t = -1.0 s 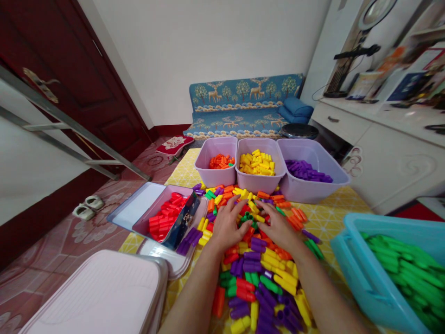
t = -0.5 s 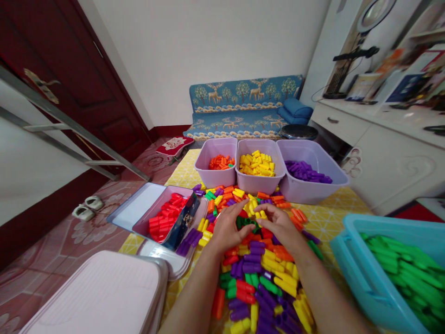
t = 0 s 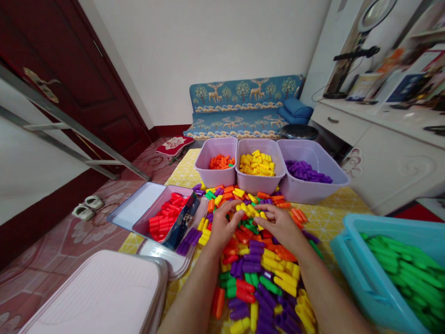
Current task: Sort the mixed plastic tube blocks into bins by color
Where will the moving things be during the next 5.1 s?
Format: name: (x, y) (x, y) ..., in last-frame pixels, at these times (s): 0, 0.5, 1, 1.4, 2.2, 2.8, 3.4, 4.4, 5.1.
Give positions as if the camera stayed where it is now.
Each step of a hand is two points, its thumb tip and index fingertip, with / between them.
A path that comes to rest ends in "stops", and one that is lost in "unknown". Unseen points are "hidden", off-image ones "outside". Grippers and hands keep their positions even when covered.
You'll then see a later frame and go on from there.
yellow tube block: (262, 218) (264, 222) (265, 184) hidden hidden hidden hidden hidden hidden
yellow tube block: (241, 208) (229, 203) (231, 203) (239, 208) (246, 210) (248, 211) (249, 210) (240, 206) (247, 217)
yellow tube block: hidden hidden hidden (247, 211) (254, 219) (254, 221) (253, 223) (246, 213) (251, 224)
left hand: (243, 211)/(243, 204) (232, 204)/(234, 209) (235, 205)/(236, 205) (242, 210)/(243, 210) (246, 222)/(248, 202) (246, 223)/(250, 219) (241, 223)/(251, 214) (242, 210)/(242, 216) (237, 208)/(242, 217)
right hand: (254, 217)/(253, 209) (259, 228)/(253, 220) (269, 206)/(270, 185) (248, 219)/(247, 204) (256, 214)/(251, 210) (257, 216)/(255, 217) (256, 218)/(256, 220) (251, 211)/(251, 199) (253, 219)/(248, 212)

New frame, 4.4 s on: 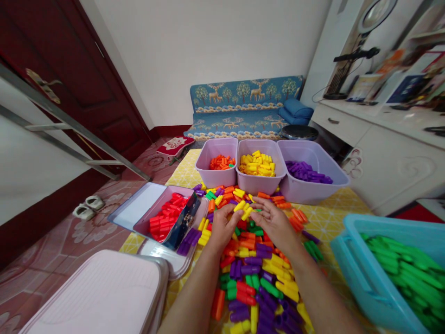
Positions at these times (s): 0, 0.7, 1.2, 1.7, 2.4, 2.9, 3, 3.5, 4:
pile of mixed tube blocks: (256, 261) (256, 261) (256, 261) (256, 261) (256, 261) (256, 261) (256, 261) (255, 261) (252, 246)
yellow tube block: (240, 206) (247, 217) hidden hidden hidden hidden hidden hidden hidden
yellow tube block: (247, 213) (251, 224) hidden hidden hidden hidden hidden hidden hidden
left hand: (243, 211)/(242, 216) (238, 208)/(242, 218) (239, 208)/(241, 219) (240, 209)/(242, 217) (240, 208)/(243, 217) (237, 206)/(241, 201) (237, 211)/(239, 202) (246, 331)/(230, 265) (254, 283)/(246, 242)
right hand: (252, 212)/(251, 200) (253, 219)/(249, 212) (283, 196)/(284, 185) (274, 204)/(270, 206) (256, 214)/(256, 204) (263, 221)/(261, 208) (268, 230)/(268, 214) (302, 323)/(313, 271) (264, 268)/(269, 234)

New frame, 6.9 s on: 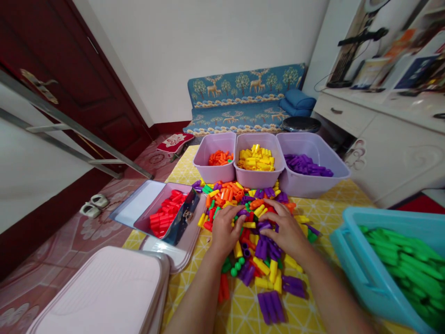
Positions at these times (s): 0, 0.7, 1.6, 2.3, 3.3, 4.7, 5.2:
orange tube block: hidden (265, 225) (264, 223) (245, 212) (226, 191) hidden hidden
left hand: (245, 217)/(247, 208) (245, 219)/(248, 211) (244, 217)/(246, 210) (249, 220)/(244, 204) (227, 195)/(222, 188) (238, 208)/(240, 198) (239, 211)/(240, 199)
right hand: (265, 227)/(261, 222) (265, 215)/(262, 212) (264, 211)/(258, 199) (253, 212)/(251, 209) (253, 212)/(250, 207) (250, 219)/(245, 201) (251, 222)/(242, 207)

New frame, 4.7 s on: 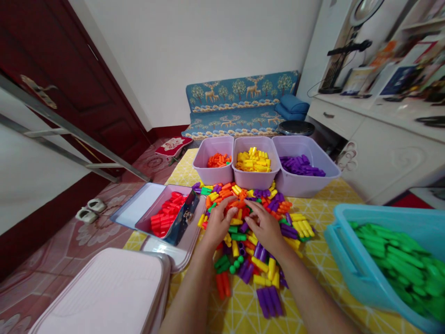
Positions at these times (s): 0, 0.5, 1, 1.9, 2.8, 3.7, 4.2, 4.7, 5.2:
orange tube block: (234, 205) (232, 206) (220, 206) (237, 200) (229, 214) (227, 208) hidden hidden hidden
left hand: (236, 207)/(238, 198) (238, 210)/(238, 199) (232, 203)/(227, 196) (238, 205)/(236, 200) (233, 224)/(231, 209) (231, 207)/(230, 203) (231, 208)/(233, 206) (252, 236)/(254, 220) (249, 220)/(245, 221)
right hand: (248, 218)/(243, 200) (249, 220)/(241, 206) (249, 219)/(241, 212) (250, 219)/(245, 207) (247, 217)/(242, 214) (287, 221)/(281, 218) (282, 231)/(279, 223) (257, 216)/(260, 213) (268, 210)/(267, 208)

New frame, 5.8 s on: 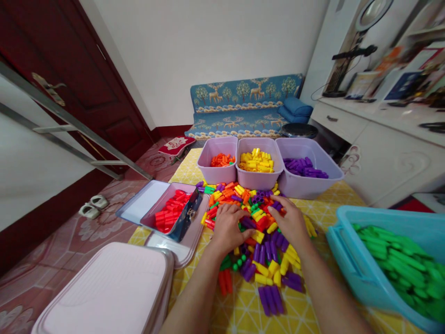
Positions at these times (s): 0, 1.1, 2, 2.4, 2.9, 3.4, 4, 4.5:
purple tube block: (277, 207) hidden (281, 185) hidden hidden hidden hidden hidden
purple tube block: (248, 223) (237, 210) (237, 210) (239, 212) hidden hidden hidden hidden
left hand: (255, 230)/(251, 216) (242, 209)/(242, 206) (245, 212)/(243, 203) (247, 217)/(245, 201) (245, 211)/(243, 222) (243, 211)/(243, 221) (243, 211)/(244, 220) (245, 214)/(248, 212)
right hand: (270, 206)/(269, 195) (262, 224)/(256, 219) (280, 190)/(279, 184) (259, 206)/(257, 204) (254, 203)/(251, 190) (249, 205)/(247, 192) (267, 218)/(265, 209) (255, 218)/(250, 212)

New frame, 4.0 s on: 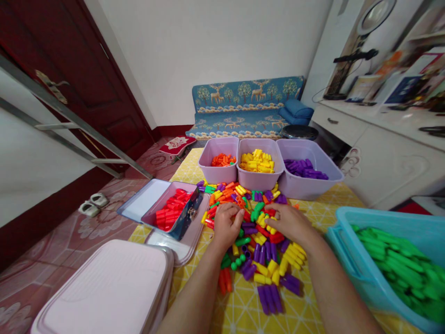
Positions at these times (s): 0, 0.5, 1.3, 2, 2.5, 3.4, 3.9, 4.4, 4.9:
yellow tube block: (263, 220) (258, 219) (253, 218) hidden hidden hidden hidden hidden hidden
left hand: (244, 210)/(244, 220) (246, 213)/(248, 212) (244, 210)/(247, 210) (245, 211)/(248, 214) (244, 214)/(247, 204) (241, 217)/(247, 204) (234, 211)/(239, 198) (238, 215)/(243, 202) (240, 215)/(244, 201)
right hand: (267, 219)/(265, 210) (255, 218)/(251, 212) (257, 220)/(253, 216) (281, 216)/(294, 203) (264, 198)/(254, 193) (257, 212)/(259, 199) (245, 219)/(243, 193) (247, 216)/(242, 197) (250, 226)/(243, 204)

